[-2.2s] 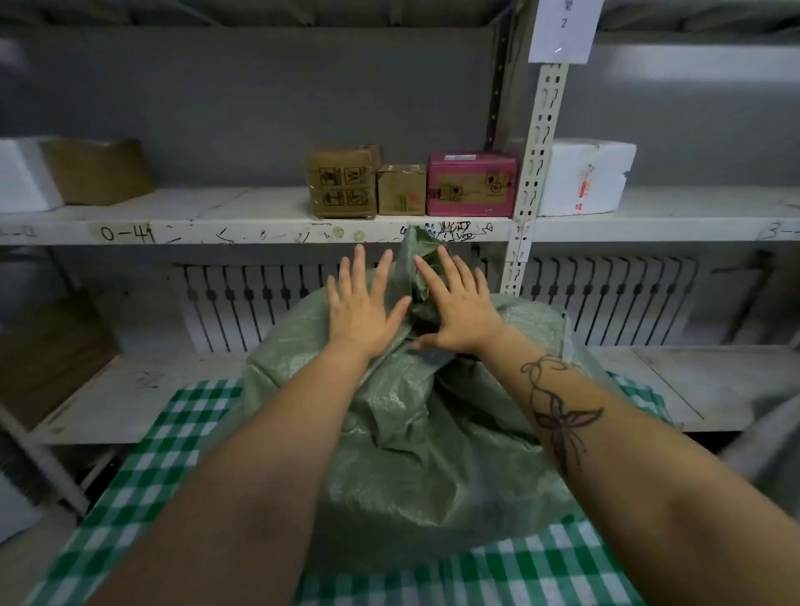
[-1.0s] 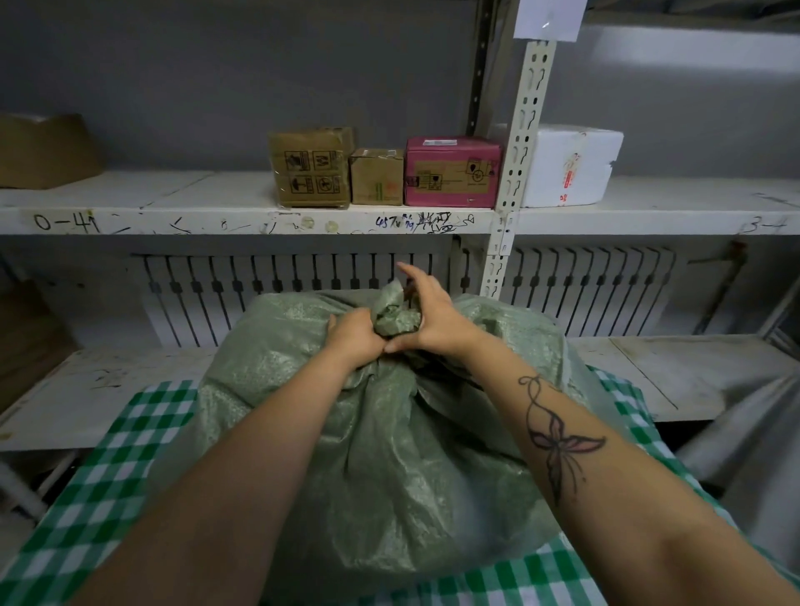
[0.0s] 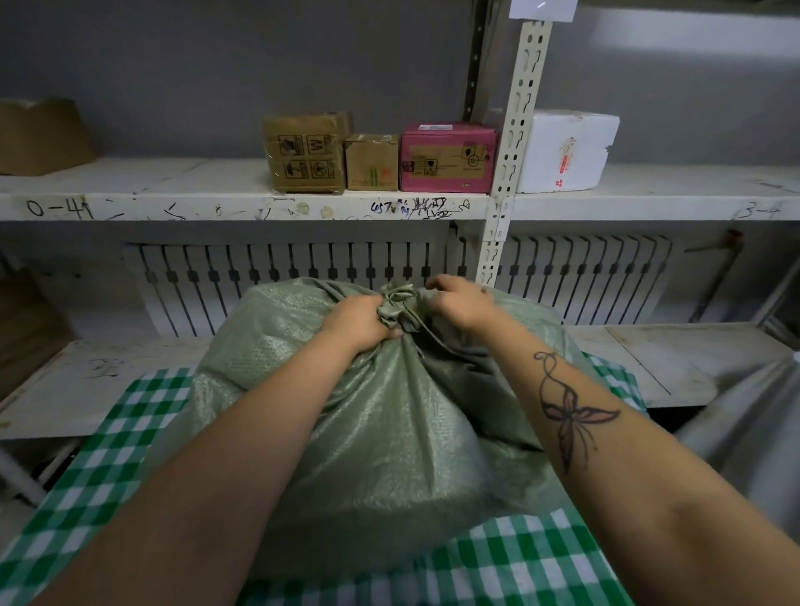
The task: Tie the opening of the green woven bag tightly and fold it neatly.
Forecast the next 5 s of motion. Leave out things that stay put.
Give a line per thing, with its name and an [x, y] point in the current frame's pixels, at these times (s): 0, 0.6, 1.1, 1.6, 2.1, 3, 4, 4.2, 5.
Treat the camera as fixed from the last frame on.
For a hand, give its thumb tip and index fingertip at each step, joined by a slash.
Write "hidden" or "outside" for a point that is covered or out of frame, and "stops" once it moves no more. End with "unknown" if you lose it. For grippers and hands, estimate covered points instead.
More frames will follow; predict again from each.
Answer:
green woven bag: [381, 425] [383, 428] [386, 432] [421, 375] [435, 342] [434, 344] [415, 296] [422, 300] [424, 307]
left hand: [404, 330]/[387, 313] [444, 340]/[406, 255] [410, 307]/[408, 290] [398, 207]/[405, 188] [433, 236]/[370, 185] [385, 229]/[366, 221] [354, 292]/[357, 294] [358, 256]/[305, 263] [342, 297]/[317, 286]
right hand: [422, 301]/[421, 284] [450, 272]/[447, 277] [488, 301]/[492, 276] [530, 216]/[509, 220] [425, 136]/[411, 126] [533, 185]/[511, 177] [334, 157]/[318, 168] [345, 164]/[330, 183] [451, 137]/[489, 110]

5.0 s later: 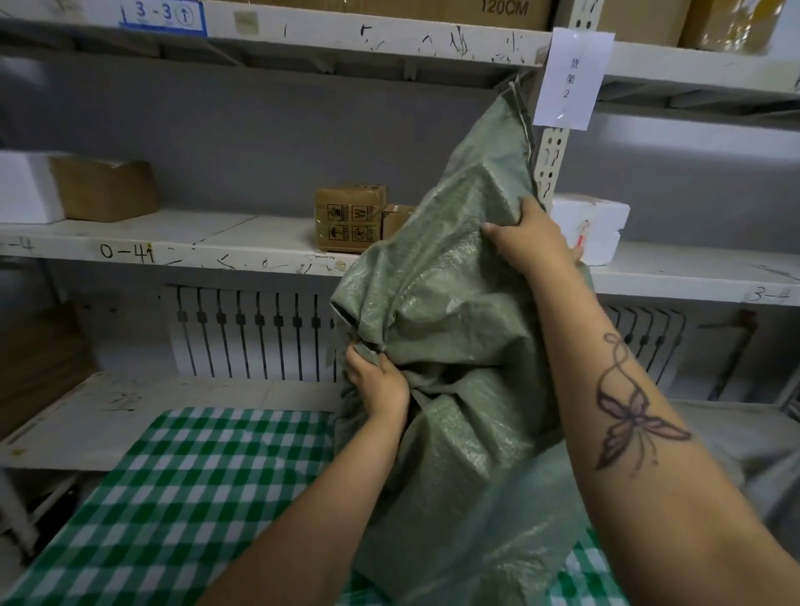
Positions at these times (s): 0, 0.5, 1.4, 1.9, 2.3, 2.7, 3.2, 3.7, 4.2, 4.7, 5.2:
green woven bag: [462, 369] [441, 338] [427, 387] [414, 396] [407, 409] [361, 414] [363, 454] [370, 458] [379, 458] [376, 457] [388, 467]
left hand: [380, 353]/[356, 340] [369, 346]/[340, 352] [319, 415]/[343, 404] [370, 389]/[326, 420] [364, 409]/[371, 433] [336, 400]/[371, 405] [336, 433]/[327, 444] [344, 429]/[262, 435] [393, 398]/[314, 415] [403, 392]/[330, 329] [386, 383]/[375, 369]
right hand: [489, 224]/[520, 203] [410, 165]/[396, 160] [357, 323]/[382, 280] [395, 335]/[405, 298] [421, 323]/[426, 337] [361, 264]/[368, 261] [336, 366]/[361, 339] [346, 362]/[375, 358] [377, 349]/[377, 364] [396, 326]/[407, 336] [423, 370]/[418, 359]

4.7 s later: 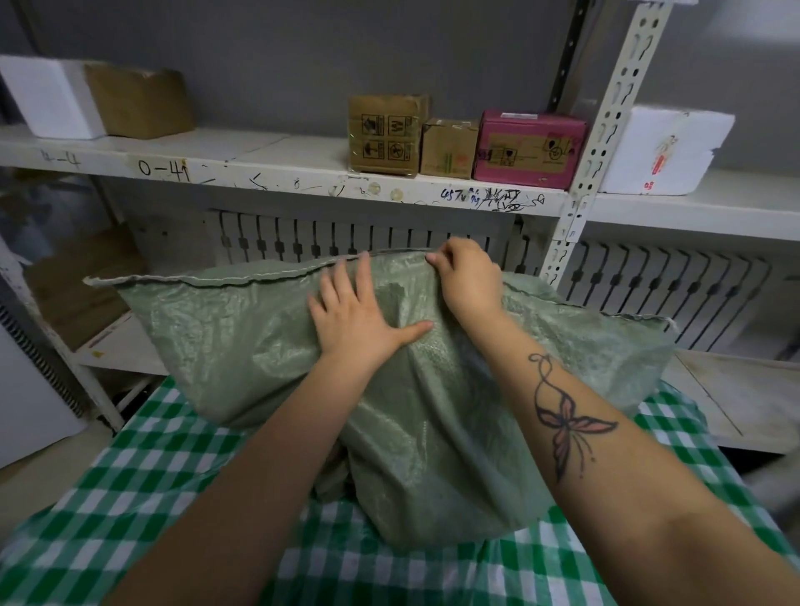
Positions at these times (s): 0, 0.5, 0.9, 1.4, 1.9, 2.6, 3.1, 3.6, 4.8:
green woven bag: [400, 381] [413, 392] [405, 355] [414, 354] [420, 379] [424, 368] [416, 363] [410, 374] [427, 414]
left hand: [432, 319]/[358, 249] [415, 310]/[404, 295] [417, 246]/[417, 226] [427, 240]/[435, 226] [465, 288]/[458, 240] [460, 236]/[456, 215] [438, 228]/[437, 203] [425, 245]/[421, 226] [428, 313]/[428, 287]
right hand: [429, 250]/[440, 262] [456, 300]/[452, 288] [526, 207]/[516, 208] [530, 201]/[520, 199] [462, 259]/[447, 258] [539, 232]/[513, 220] [472, 243]/[478, 200] [444, 261]/[440, 228] [433, 294]/[431, 260]

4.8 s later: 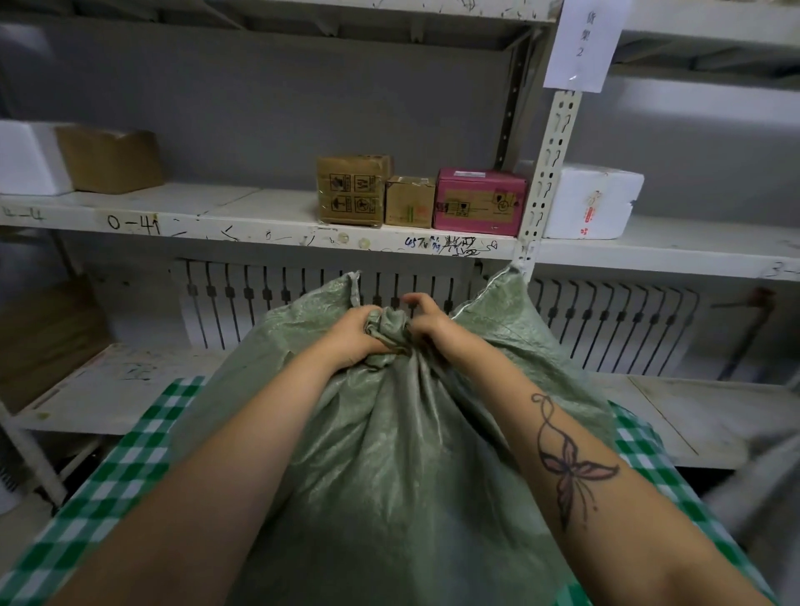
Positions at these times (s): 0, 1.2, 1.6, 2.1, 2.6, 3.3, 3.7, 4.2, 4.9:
green woven bag: [400, 450] [407, 432] [396, 435] [400, 446] [421, 416] [416, 438] [407, 431] [406, 430] [409, 443]
left hand: [397, 352]/[396, 328] [415, 304]/[395, 274] [416, 351]/[406, 261] [411, 341]/[400, 305] [409, 268]/[410, 244] [418, 332]/[424, 290] [393, 292]/[402, 297] [412, 289]/[399, 250] [402, 362]/[394, 318]
right hand: [400, 334]/[397, 303] [382, 354]/[427, 256] [399, 310]/[415, 288] [408, 344]/[409, 292] [487, 274]/[462, 265] [417, 326]/[429, 273] [414, 324]/[432, 239] [421, 323]/[428, 285] [439, 363]/[447, 288]

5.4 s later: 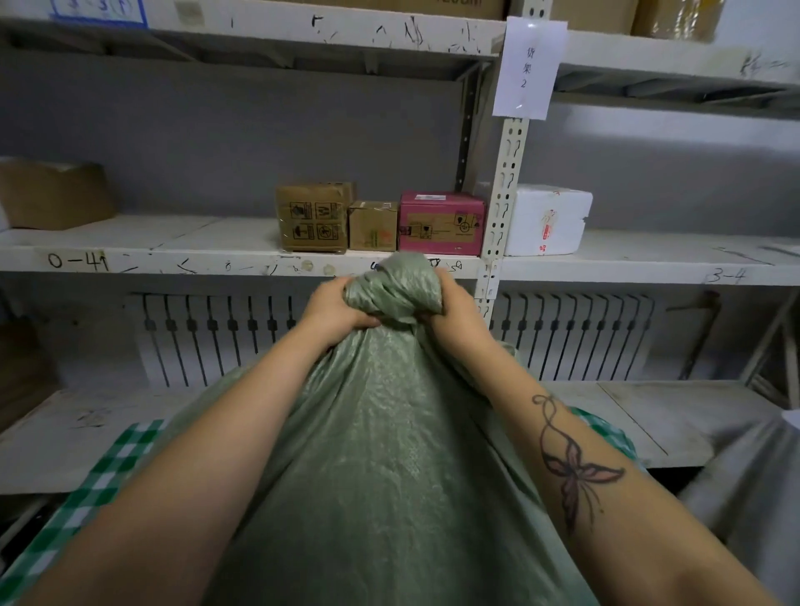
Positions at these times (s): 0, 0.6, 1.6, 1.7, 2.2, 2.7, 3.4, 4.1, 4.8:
green woven bag: [388, 450] [378, 462] [380, 461] [381, 437] [378, 449] [380, 454] [381, 413] [381, 453] [378, 437]
left hand: [378, 326]/[364, 289] [377, 346]/[376, 328] [378, 332]/[366, 267] [377, 295]/[360, 239] [407, 330]/[351, 278] [388, 342]/[368, 300] [385, 287]/[354, 242] [390, 325]/[354, 263] [396, 279]/[343, 263]
right hand: [423, 316]/[419, 273] [387, 378]/[389, 287] [402, 312]/[396, 287] [408, 283]/[401, 254] [395, 302]/[396, 278] [440, 359]/[422, 319] [439, 292]/[423, 275] [407, 331]/[417, 280] [406, 291]/[429, 268]

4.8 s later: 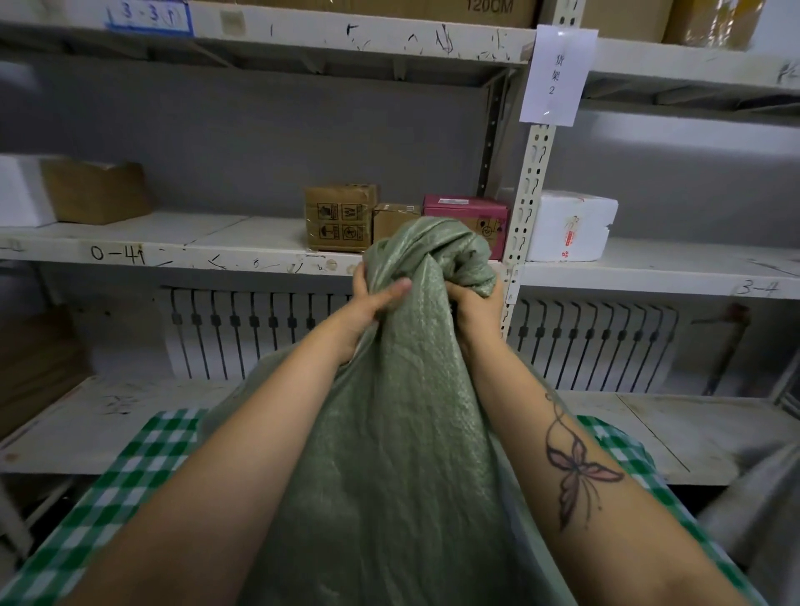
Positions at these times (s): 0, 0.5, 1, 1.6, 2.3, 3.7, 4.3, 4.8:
green woven bag: [400, 431] [395, 447] [397, 443] [389, 440] [393, 412] [366, 380] [367, 360] [374, 377]
left hand: [425, 277]/[370, 262] [413, 320]/[353, 281] [414, 317]/[400, 297] [374, 315]/[351, 299] [380, 278]/[365, 264] [397, 266]/[327, 237] [347, 252]/[346, 260] [332, 256]/[315, 252]
right hand: [431, 290]/[454, 269] [419, 313]/[414, 314] [397, 349]/[417, 262] [408, 325]/[441, 290] [415, 296]/[447, 278] [366, 317]/[408, 259] [418, 315]/[428, 273] [441, 322]/[445, 288]

